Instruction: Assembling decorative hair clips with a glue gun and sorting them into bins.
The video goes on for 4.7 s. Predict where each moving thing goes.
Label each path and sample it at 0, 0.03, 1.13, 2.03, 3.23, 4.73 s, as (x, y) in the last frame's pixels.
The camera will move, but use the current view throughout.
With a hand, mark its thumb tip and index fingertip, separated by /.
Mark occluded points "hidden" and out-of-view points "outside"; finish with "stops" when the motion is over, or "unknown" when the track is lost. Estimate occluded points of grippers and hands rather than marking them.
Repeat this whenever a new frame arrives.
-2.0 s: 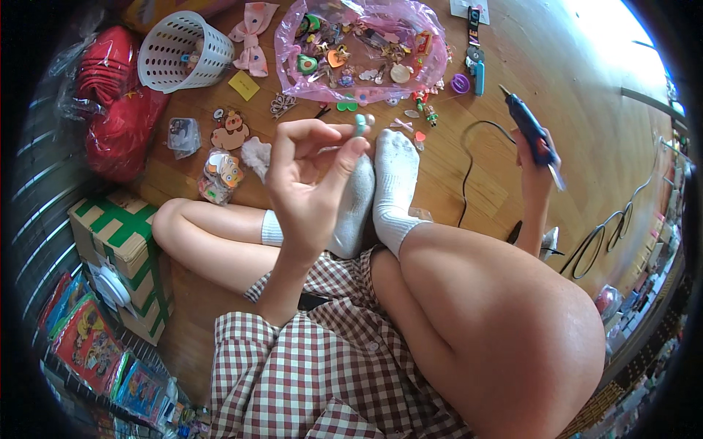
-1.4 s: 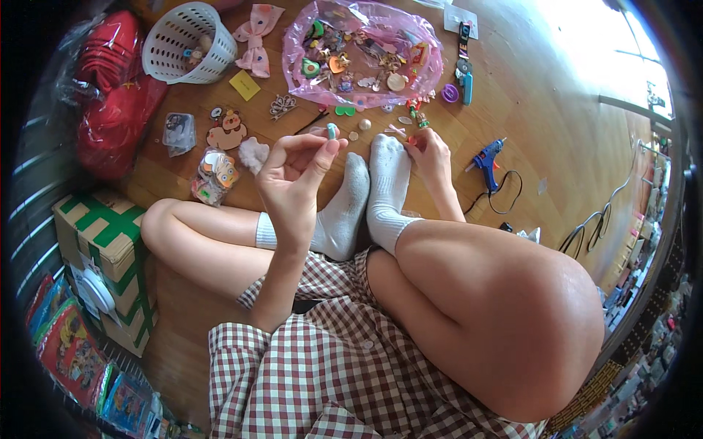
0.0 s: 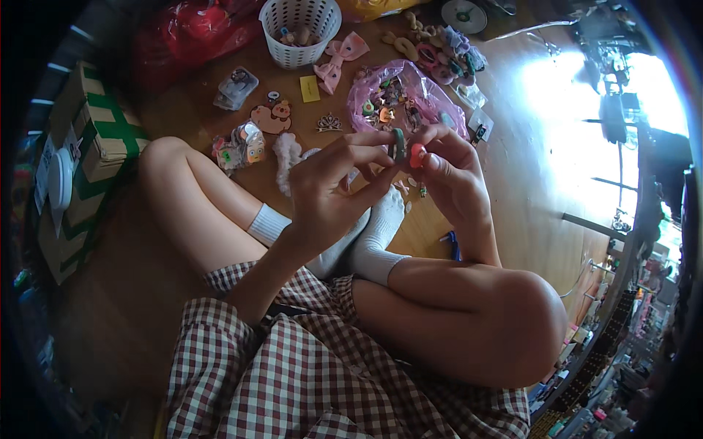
mint green hair tie: (399, 145) (398, 145) (398, 154) (403, 177) (388, 170) (376, 149)
small red heart charm: (417, 156) (416, 156) (391, 169) (392, 186) (383, 181) (365, 160)
left hand: (392, 168)/(386, 156) (393, 169)/(387, 156) (387, 179)/(384, 172) (391, 201)/(396, 170) (378, 187)/(380, 170) (377, 172)/(375, 157)
right hand: (433, 157)/(421, 137) (432, 159)/(421, 137) (403, 173)/(398, 163) (399, 185)/(410, 172) (391, 189)/(398, 173) (390, 169)/(389, 152)

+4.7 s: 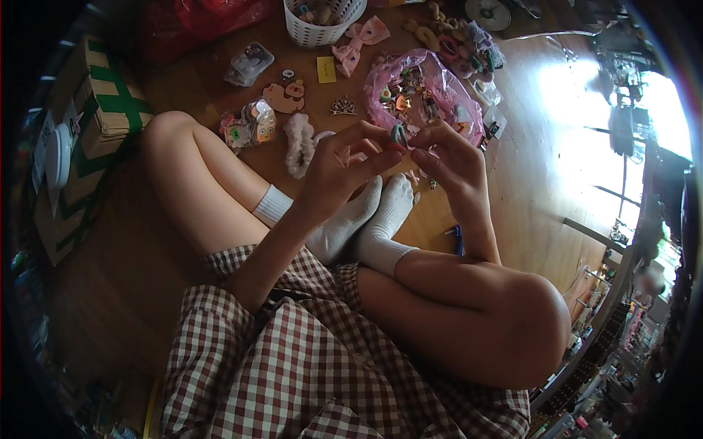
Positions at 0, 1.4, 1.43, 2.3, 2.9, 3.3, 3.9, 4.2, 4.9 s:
mint green hair tie: (399, 137) (407, 158) (406, 156) (390, 167) (372, 104) outside hidden hidden hidden
small red heart charm: (397, 148) (404, 173) (404, 172) (383, 174) (363, 104) outside hidden hidden hidden
pink plastic bag of charms: (422, 94) (422, 94) (422, 94) (422, 94) (422, 94) (422, 94) (436, 106) (421, 100) (446, 108)
left hand: (397, 161)/(396, 145) (393, 178)/(401, 161) (393, 180)/(401, 163) (383, 178)/(383, 167) (364, 103)/(360, 98) outside (405, 110)/(419, 105) (373, 90)/(411, 69) (437, 97)/(446, 89)
right hand: (412, 159)/(412, 141) (412, 163)/(418, 153) (411, 162)/(418, 152) (396, 171)/(398, 159) (392, 179)/(392, 171) (382, 214)/(378, 217) (424, 147)/(430, 147) (435, 142)/(450, 122) (429, 134)/(433, 128)

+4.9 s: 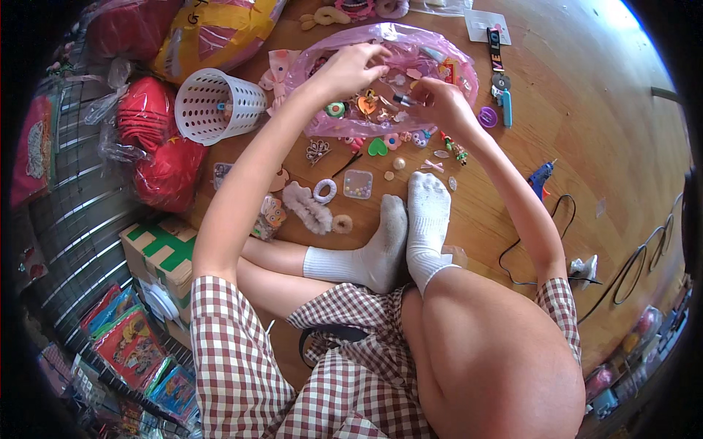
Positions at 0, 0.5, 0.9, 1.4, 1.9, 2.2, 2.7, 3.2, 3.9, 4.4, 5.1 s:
small white bunny charm: hidden hidden (391, 87) (395, 131) (397, 159) (382, 160) (389, 176) (387, 162) hidden hidden hidden
left hand: (384, 70)/(389, 50) (373, 91)/(393, 84) (388, 87)/(388, 83) (387, 126)/(394, 123) (387, 178)/(390, 153) (376, 180)/(375, 156) (378, 193)/(383, 177) (373, 166)/(376, 147) (400, 114)/(406, 92) (388, 107)/(388, 97) (362, 124)/(374, 140)
right hand: (414, 108)/(416, 97) (417, 89)/(406, 73) (405, 94)/(405, 82) (411, 133)/(402, 121) (414, 164)/(406, 146) (394, 175)/(394, 154) (408, 178)/(385, 177) (386, 169)/(373, 180) (427, 104)/(425, 86) (430, 97)/(437, 90) (415, 116)/(412, 101)

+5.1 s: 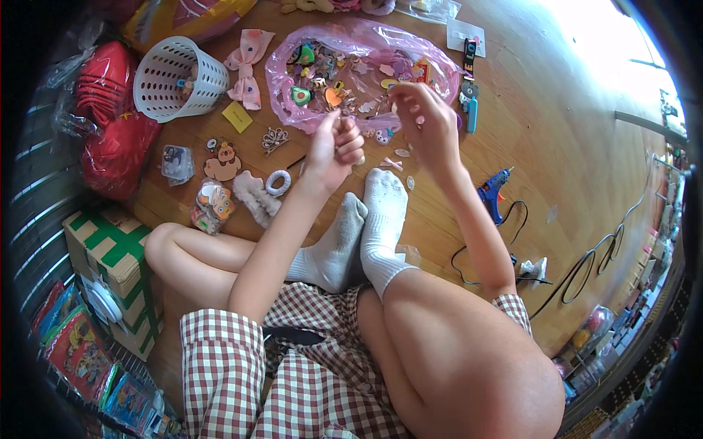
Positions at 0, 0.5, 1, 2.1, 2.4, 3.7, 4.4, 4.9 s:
bunch of metal hair clips: (342, 125) (346, 148) (324, 160) (329, 158) (336, 153) (331, 150) (273, 181) (258, 195)
left hand: (335, 109)/(346, 125) (339, 125)/(367, 115) (321, 148)/(330, 127) (316, 135)/(341, 130) (324, 132)/(345, 132) (303, 138)/(339, 122) (260, 164)/(272, 161) (238, 185)/(258, 166)
right hand: (392, 106)/(391, 90) (393, 106)/(386, 86) (389, 98)/(399, 88) (387, 107)/(389, 101) (361, 132)/(357, 127) (350, 145)/(351, 140) (299, 197)/(299, 188) (308, 204)/(302, 195)

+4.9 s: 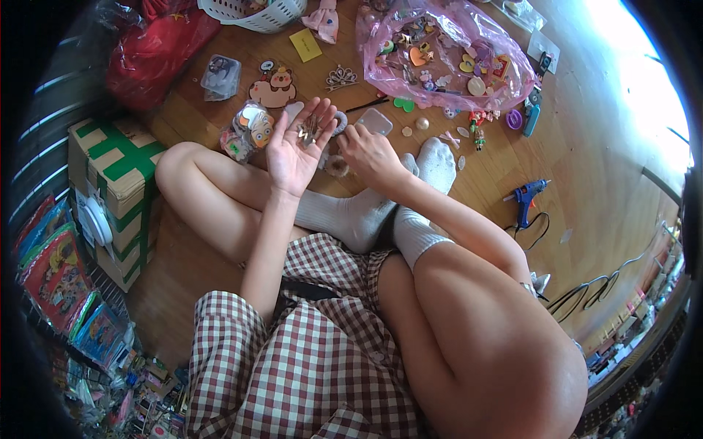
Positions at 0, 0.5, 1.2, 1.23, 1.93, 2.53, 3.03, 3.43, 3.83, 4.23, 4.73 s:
pink plastic bag of charms: (445, 55) (445, 55) (447, 52) (446, 50) (456, 45) (456, 45) (456, 45) (456, 45) (456, 45) (460, 51) (445, 48)
bunch of metal hair clips: (308, 131) (311, 132) (341, 103) (342, 101) (377, 71) (376, 88) (385, 92) (390, 103) (343, 83) hidden hidden
left hand: (288, 114)/(316, 100) (287, 116)/(315, 105) (394, 61)/(391, 61) (389, 61)/(387, 60) (371, 44)/(383, 53) (370, 60)/(397, 53) (374, 66)/(397, 64) (382, 73)/(398, 73) (351, 43)/(349, 68) (384, 38)/(354, 52) (350, 18)/(327, 25)
right hand: (352, 154)/(349, 143) (351, 157)/(352, 147) (426, 66)/(436, 58) (427, 65)/(437, 59) (397, 80)/(394, 65) (406, 51)/(403, 35) (429, 49)/(420, 51) (405, 79)/(397, 67) (406, 55)/(408, 45) (388, 66)/(387, 47) (398, 61)/(401, 56)

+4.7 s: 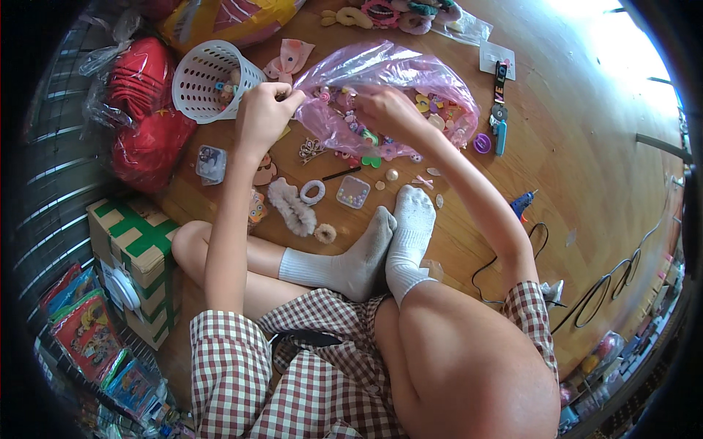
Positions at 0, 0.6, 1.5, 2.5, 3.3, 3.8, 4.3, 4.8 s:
bunch of metal hair clips: hidden hidden hidden hidden (368, 147) (365, 132) (316, 133) (298, 111)
left hand: (299, 95)/(283, 106) (300, 121)/(281, 133) (307, 134)/(291, 146) (282, 95)/(268, 109) (354, 115)/(372, 114) (360, 113)/(372, 116) (317, 105)/(339, 97) (298, 84)/(320, 68)
right hand: (357, 118)/(360, 112) (347, 93)/(335, 81) (354, 131)/(350, 116) (350, 87)/(363, 94) (366, 143)/(375, 134) (371, 181)/(372, 168) (390, 86)/(393, 76) (370, 83)/(378, 78)

